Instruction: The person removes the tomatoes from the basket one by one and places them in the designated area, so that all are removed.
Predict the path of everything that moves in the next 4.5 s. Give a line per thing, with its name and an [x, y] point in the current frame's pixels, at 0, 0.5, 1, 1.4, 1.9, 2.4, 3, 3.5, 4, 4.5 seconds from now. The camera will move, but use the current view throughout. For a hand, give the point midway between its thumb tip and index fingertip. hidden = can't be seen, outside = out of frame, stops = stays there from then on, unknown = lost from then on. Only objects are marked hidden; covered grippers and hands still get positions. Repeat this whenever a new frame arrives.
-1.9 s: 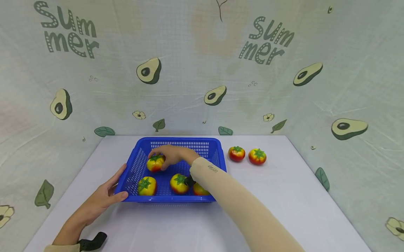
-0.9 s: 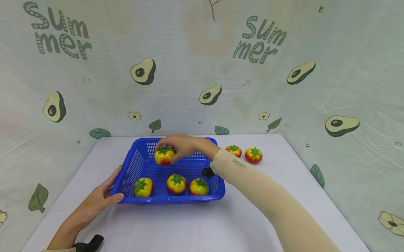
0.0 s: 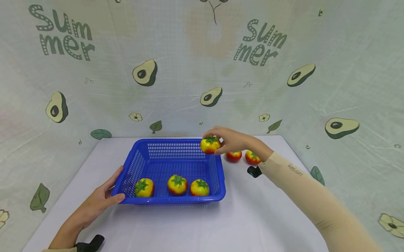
yellow-red tomato: [210, 145] [224, 147] [239, 147] [251, 148] [262, 148] [269, 149] [275, 151] [277, 154] stops
right hand: [210, 147] [223, 150] [240, 150] [252, 152] [264, 151] [270, 152] [277, 154] [278, 156] stops

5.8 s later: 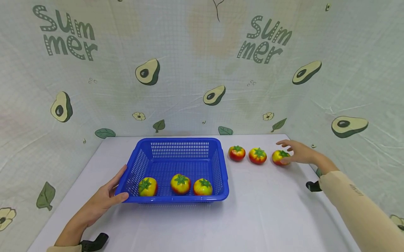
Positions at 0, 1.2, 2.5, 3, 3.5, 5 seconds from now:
right hand: [281, 154] [239, 152] [203, 179] [202, 187] [202, 192] [200, 195]

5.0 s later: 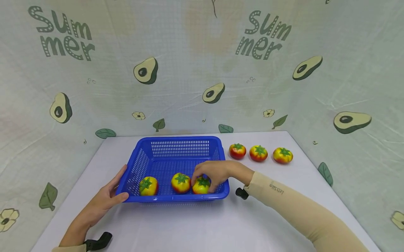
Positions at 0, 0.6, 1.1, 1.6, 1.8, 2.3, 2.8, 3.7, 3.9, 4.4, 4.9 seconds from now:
yellow-red tomato: [201, 185] [201, 185] [200, 186] [199, 184] [198, 182] [205, 173] [218, 163] [239, 165] [242, 166] [247, 170] [247, 172]
right hand: [201, 193] [200, 193] [199, 193] [197, 189] [197, 186] [204, 178] [217, 167] [237, 169] [240, 170] [245, 174] [245, 175]

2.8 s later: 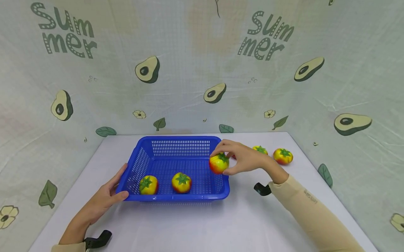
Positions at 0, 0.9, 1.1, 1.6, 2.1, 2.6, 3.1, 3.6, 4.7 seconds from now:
yellow-red tomato: [219, 163] [239, 165] [243, 166] [247, 170] [247, 172] [246, 171] [246, 171] [244, 172] [239, 175]
right hand: [218, 167] [238, 169] [241, 170] [246, 174] [246, 175] [245, 175] [245, 176] [246, 174] [222, 159]

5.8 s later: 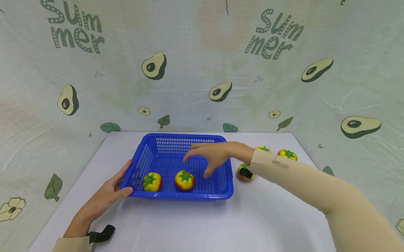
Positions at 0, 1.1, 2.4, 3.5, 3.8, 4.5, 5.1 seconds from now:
yellow-red tomato: [184, 181] [184, 181] [183, 180] [205, 158] [214, 154] [227, 151] [244, 153]
right hand: [193, 172] [183, 179] [182, 185] [203, 163] [212, 158] [226, 155] [244, 156]

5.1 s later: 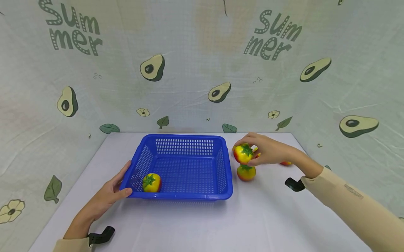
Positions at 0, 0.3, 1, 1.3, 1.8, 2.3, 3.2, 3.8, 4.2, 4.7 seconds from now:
yellow-red tomato: [243, 153] [253, 154] [265, 160] [267, 164] [269, 169] [269, 171] stops
right hand: [243, 157] [253, 157] [265, 164] [267, 167] [269, 172] [268, 174] [268, 175] [269, 175] [271, 173] [266, 165]

